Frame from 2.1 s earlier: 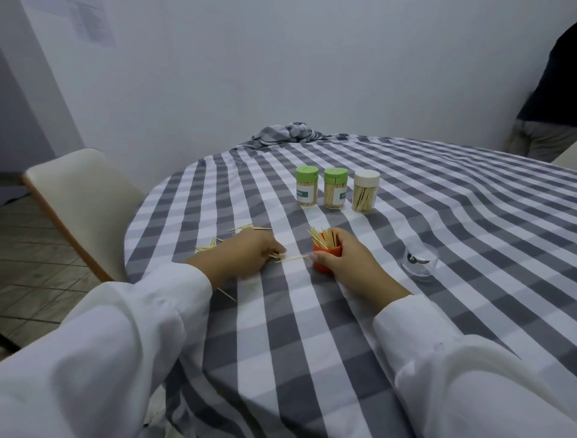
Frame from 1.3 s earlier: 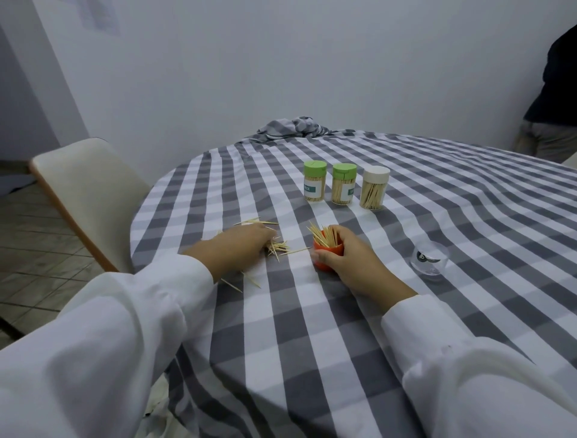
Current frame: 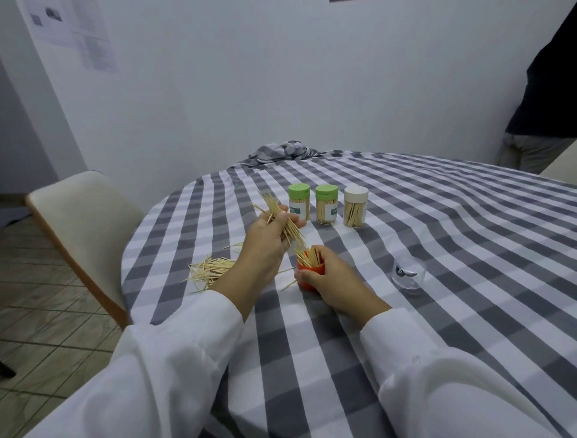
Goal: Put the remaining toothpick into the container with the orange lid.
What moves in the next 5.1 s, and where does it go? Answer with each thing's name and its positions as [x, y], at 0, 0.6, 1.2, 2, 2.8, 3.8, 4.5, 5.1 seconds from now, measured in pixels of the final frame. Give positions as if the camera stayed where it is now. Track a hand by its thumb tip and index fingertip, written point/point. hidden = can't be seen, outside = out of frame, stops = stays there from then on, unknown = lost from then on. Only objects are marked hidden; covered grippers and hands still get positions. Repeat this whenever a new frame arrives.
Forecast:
orange toothpick container: [310, 274] [310, 273] [310, 274] [312, 274] [325, 270] [323, 270] [309, 274] [306, 274]
bunch of toothpicks: [284, 223] [307, 257] hidden hidden hidden hidden hidden hidden
left hand: [282, 213]/[290, 209] [282, 226]/[297, 218] [289, 241]/[289, 246] [300, 242]/[305, 237] [276, 260]/[272, 273] [296, 261]/[298, 259] [293, 282]/[296, 277] [265, 267]/[272, 270]
right hand: [293, 268]/[305, 248] [293, 269]/[304, 248] [294, 270]/[305, 245] [295, 268]/[305, 245] [307, 265]/[319, 245] [304, 266]/[319, 243] [291, 273]/[305, 246] [288, 271]/[304, 245]

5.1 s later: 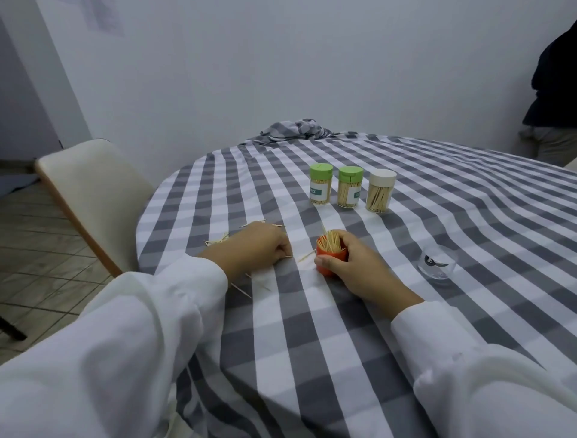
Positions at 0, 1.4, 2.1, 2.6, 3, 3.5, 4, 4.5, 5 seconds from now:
pile of loose toothpicks: [219, 242] [259, 240] [244, 247] stops
bunch of toothpicks: hidden hidden [279, 230] [299, 209] [315, 215] [317, 220] [331, 236] hidden hidden
left hand: [286, 249]/[292, 252] [257, 249]/[261, 246] [268, 243]/[274, 240] [295, 199]/[300, 192] [307, 202]/[315, 195] [308, 204]/[319, 199] [322, 206]/[333, 208] [330, 244]/[325, 233] [330, 226]/[332, 219]
right hand: [314, 254]/[328, 228] [303, 256]/[316, 228] [313, 254]/[325, 228] [318, 250]/[329, 230] [318, 248]/[328, 231] [317, 248]/[329, 226] stops

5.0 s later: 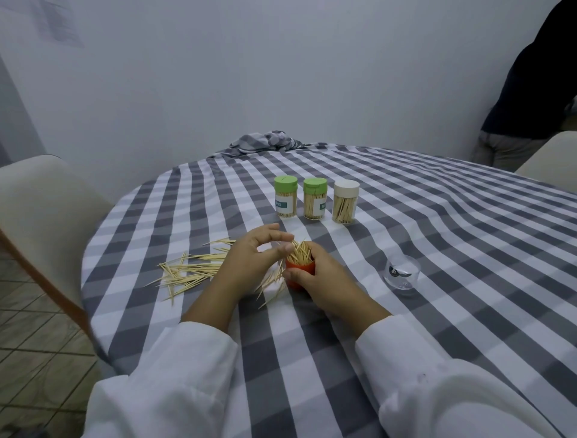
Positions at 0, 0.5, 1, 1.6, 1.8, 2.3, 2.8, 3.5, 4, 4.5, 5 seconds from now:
orange toothpick container: [300, 271] [297, 273] [299, 274] [313, 268] [326, 266] [333, 265] [332, 265] [327, 266] [294, 275] stops
pile of loose toothpicks: [191, 272] [191, 272] [191, 272] [191, 272] [191, 272] [191, 272] [191, 272] [191, 272] [224, 271] [217, 270] [213, 277]
left hand: [293, 241]/[295, 234] [300, 236]/[291, 220] [297, 240]/[304, 237] [290, 260]/[296, 240] [294, 267]/[296, 244] [297, 262]/[301, 261] [311, 230]/[305, 248] [290, 282]/[286, 254] [211, 250]/[231, 238] [219, 240]/[234, 237] [245, 255]/[243, 262]
right hand: [283, 266]/[295, 240] [281, 270]/[292, 241] [284, 267]/[294, 240] [296, 265]/[307, 239] [309, 264]/[318, 241] [316, 261]/[329, 237] [317, 260]/[329, 237] [310, 261]/[320, 237] [276, 273]/[287, 245] stops

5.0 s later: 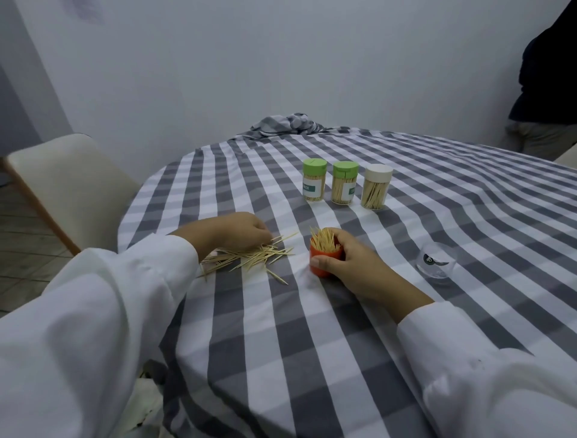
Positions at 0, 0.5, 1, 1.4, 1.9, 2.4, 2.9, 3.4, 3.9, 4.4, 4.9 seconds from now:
orange toothpick container: [325, 259] [327, 260] [327, 260] [328, 259] [334, 256] [335, 257] [336, 256] [336, 256] [336, 256] [335, 255] [361, 250]
pile of loose toothpicks: [250, 256] [262, 257] [264, 255] [228, 251] stops
bunch of toothpicks: hidden hidden hidden [266, 240] [278, 198] [326, 225] [332, 235] hidden hidden hidden hidden
left hand: [274, 237]/[270, 244] [260, 268]/[265, 253] [253, 245]/[261, 242] [251, 236]/[257, 238] [277, 184]/[290, 189] [334, 204]/[336, 208] [329, 202]/[325, 187] [324, 220]/[322, 203] [325, 237]/[327, 231] [320, 232]/[326, 223] [326, 257]/[324, 247]
right hand: [309, 255]/[320, 226] [310, 256]/[322, 225] [311, 256]/[324, 225] [313, 257]/[326, 226] [320, 251]/[332, 226] [320, 249]/[332, 225] [322, 251]/[331, 226] [323, 253]/[331, 226] [319, 252]/[328, 228] [319, 252]/[330, 225] [345, 249]/[356, 223]

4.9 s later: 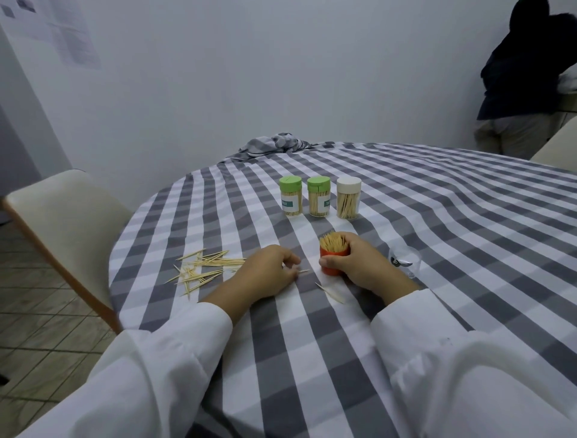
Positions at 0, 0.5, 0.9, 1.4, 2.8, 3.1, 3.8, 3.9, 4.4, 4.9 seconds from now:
orange toothpick container: [334, 258] [334, 258] [333, 258] [301, 268] [290, 270] stops
pile of loose toothpicks: [202, 269] [202, 269] [202, 269] [248, 262] [226, 270] [222, 272] [233, 271] [232, 272] [237, 272] [234, 276]
left hand: [302, 267]/[302, 258] [304, 275]/[296, 277] [294, 259]/[289, 261] [254, 252]/[253, 246] [202, 254]/[216, 248] [173, 294]/[185, 272] [214, 272]/[225, 259] [214, 264]/[223, 248] [228, 263]/[237, 260] [265, 262]/[249, 263]
right hand: [316, 258]/[328, 233] [318, 256]/[330, 233] [316, 256]/[330, 232] [286, 266]/[298, 238] [273, 270]/[284, 241] stops

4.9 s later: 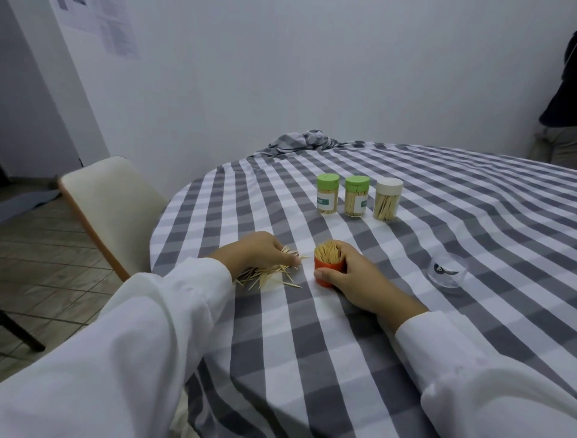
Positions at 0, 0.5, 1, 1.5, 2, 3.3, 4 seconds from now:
orange toothpick container: [329, 269] [329, 269] [332, 270] [342, 267] [345, 265] [360, 262] [343, 267]
pile of loose toothpicks: [270, 270] [278, 267] [297, 261] [248, 275] [248, 275] [248, 275] [296, 272]
bunch of toothpicks: hidden hidden hidden [292, 219] [334, 233] hidden hidden
left hand: [301, 258]/[283, 258] [282, 263]/[282, 263] [285, 259]/[285, 254] [297, 218]/[298, 220] [337, 218]/[344, 219] [328, 265]/[324, 260] [288, 260]/[298, 257]
right hand: [313, 269]/[325, 239] [314, 269]/[325, 239] [317, 269]/[326, 242] [328, 264]/[337, 241] [330, 261]/[339, 237] [343, 257]/[352, 237] [327, 262]/[337, 238]

